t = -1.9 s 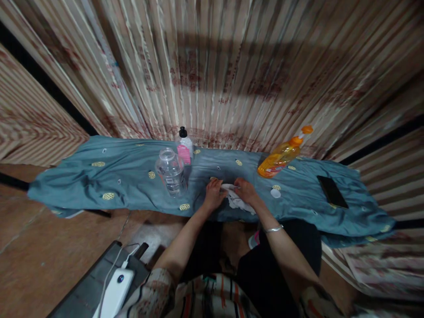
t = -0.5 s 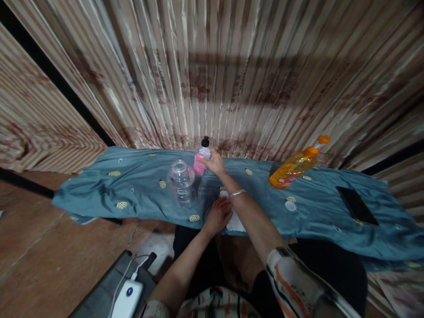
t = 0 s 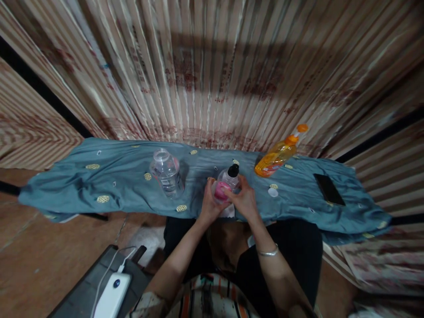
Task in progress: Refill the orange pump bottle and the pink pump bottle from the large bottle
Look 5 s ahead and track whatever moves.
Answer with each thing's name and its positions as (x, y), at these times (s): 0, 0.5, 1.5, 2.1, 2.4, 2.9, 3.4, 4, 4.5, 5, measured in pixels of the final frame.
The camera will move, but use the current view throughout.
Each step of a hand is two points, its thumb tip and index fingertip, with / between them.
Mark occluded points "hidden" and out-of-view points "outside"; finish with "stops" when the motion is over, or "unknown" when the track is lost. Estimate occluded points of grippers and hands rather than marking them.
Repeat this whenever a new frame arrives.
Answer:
black pump cap: (233, 170) (232, 170) (230, 169) (230, 170) (231, 170) (231, 170) (231, 169) (231, 169) (232, 171) (242, 164)
left hand: (229, 201)/(212, 179) (232, 197)/(220, 180) stops
right hand: (222, 185)/(231, 177) (222, 170)/(228, 168) (225, 170)/(228, 166) (223, 172)/(226, 166) (223, 171)/(226, 167) (223, 171)/(226, 167) (223, 172)/(226, 166) (224, 171)/(227, 163) (223, 174)/(231, 165) (237, 168)/(239, 161)

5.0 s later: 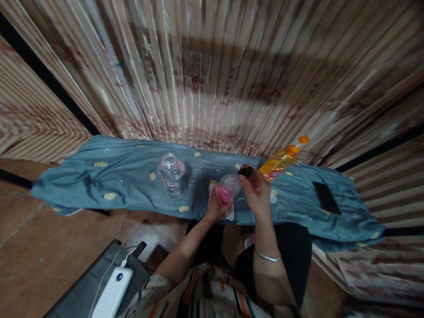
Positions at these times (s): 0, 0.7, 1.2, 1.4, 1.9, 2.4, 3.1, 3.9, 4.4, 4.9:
white paper tissue: (228, 212) (228, 212) (228, 212) (228, 212) (228, 212) (228, 212) (223, 205) (224, 195) (229, 187) (235, 187)
clear bottle with pink label: (227, 189) (226, 189) (227, 189) (227, 188) (228, 190) (228, 190) (237, 196) (247, 188) (259, 180) (285, 186)
black pump cap: (245, 171) (256, 196) stops
left hand: (233, 202)/(221, 184) (231, 201)/(218, 183) (233, 204)/(218, 180) (235, 204)/(215, 179) (218, 210)/(201, 187) (216, 213)/(206, 193) (221, 192)/(224, 184) (217, 191)/(212, 180) (224, 188)/(223, 176) (222, 188)/(224, 179)
right hand: (240, 175)/(242, 167) (252, 191)/(256, 189) (241, 197)/(248, 189) (232, 199)/(242, 186) (224, 202)/(237, 187) (227, 200)/(233, 187) (233, 198)/(234, 196) (244, 190)/(244, 190) (255, 183)/(255, 186) (267, 195)/(272, 196)

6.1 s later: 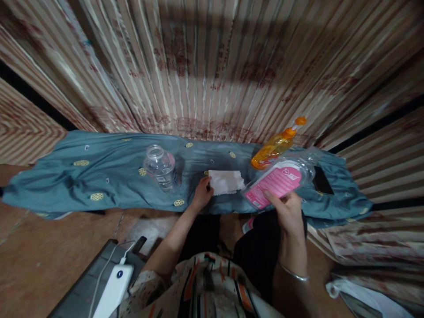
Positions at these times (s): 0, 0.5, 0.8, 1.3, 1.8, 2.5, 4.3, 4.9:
white paper tissue: (225, 182) (218, 184) (220, 182) (244, 172) (221, 184) (232, 189) stops
clear bottle with pink label: (280, 179) (229, 168) (242, 171) (304, 182) (239, 172) (230, 172) stops
large clear bottle with silver and orange label: (161, 168) (161, 168) (161, 168) (161, 168) (161, 168) (161, 168) (248, 215) (272, 212)
left hand: (212, 189)/(215, 177) (207, 191)/(210, 177) (211, 185)/(207, 171) (242, 168)/(239, 155) (210, 188)/(213, 177) (180, 202)/(170, 189) (251, 249)/(241, 212) (235, 194)/(212, 165)
right hand: (261, 188)/(265, 189) (226, 173)/(228, 173) (236, 176)/(238, 176) (269, 187)/(276, 190) (234, 176)/(234, 176) (227, 180)/(230, 174) unknown

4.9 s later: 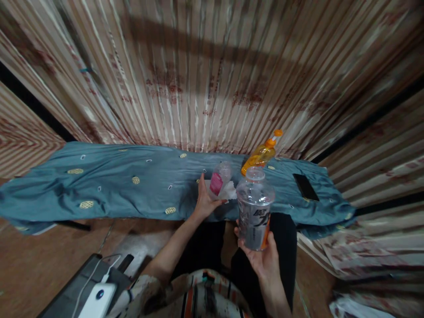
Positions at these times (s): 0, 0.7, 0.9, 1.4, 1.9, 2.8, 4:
large clear bottle with silver and orange label: (255, 211) (251, 201) (250, 200) (250, 202) (254, 204) (259, 207) (263, 205)
left hand: (226, 201)/(204, 173) (222, 195)/(214, 175) (222, 195)/(213, 176) (227, 198)/(213, 177) (224, 197)/(214, 179) stops
right hand: (268, 231)/(253, 222) (265, 216)/(258, 212) (265, 215)/(257, 212) (264, 217)/(259, 212) (269, 219)/(265, 214) (278, 227)/(274, 221) (287, 227)/(284, 217)

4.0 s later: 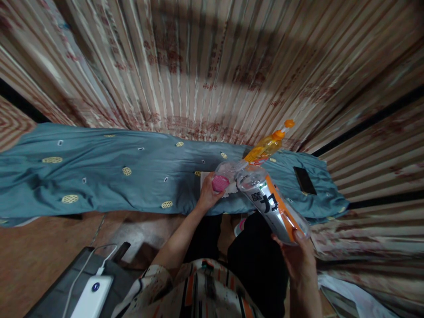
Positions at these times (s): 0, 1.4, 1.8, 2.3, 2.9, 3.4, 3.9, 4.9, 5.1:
large clear bottle with silver and orange label: (270, 206) (270, 207) (271, 206) (275, 209) (278, 212) (279, 212) (281, 212) (284, 214) (285, 215)
right hand: (291, 226)/(287, 214) (292, 227)/(289, 218) (292, 226)/(289, 214) (294, 229)/(296, 215) (297, 235)/(300, 217) (297, 239)/(304, 218) (296, 239)/(310, 219) (296, 239)/(318, 220) (297, 239)/(317, 219)

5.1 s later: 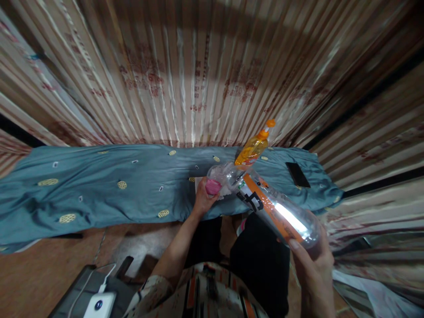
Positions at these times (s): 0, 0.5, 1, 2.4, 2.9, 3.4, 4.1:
right hand: (287, 233)/(306, 212) (286, 234)/(309, 212) (285, 234)/(312, 212) stops

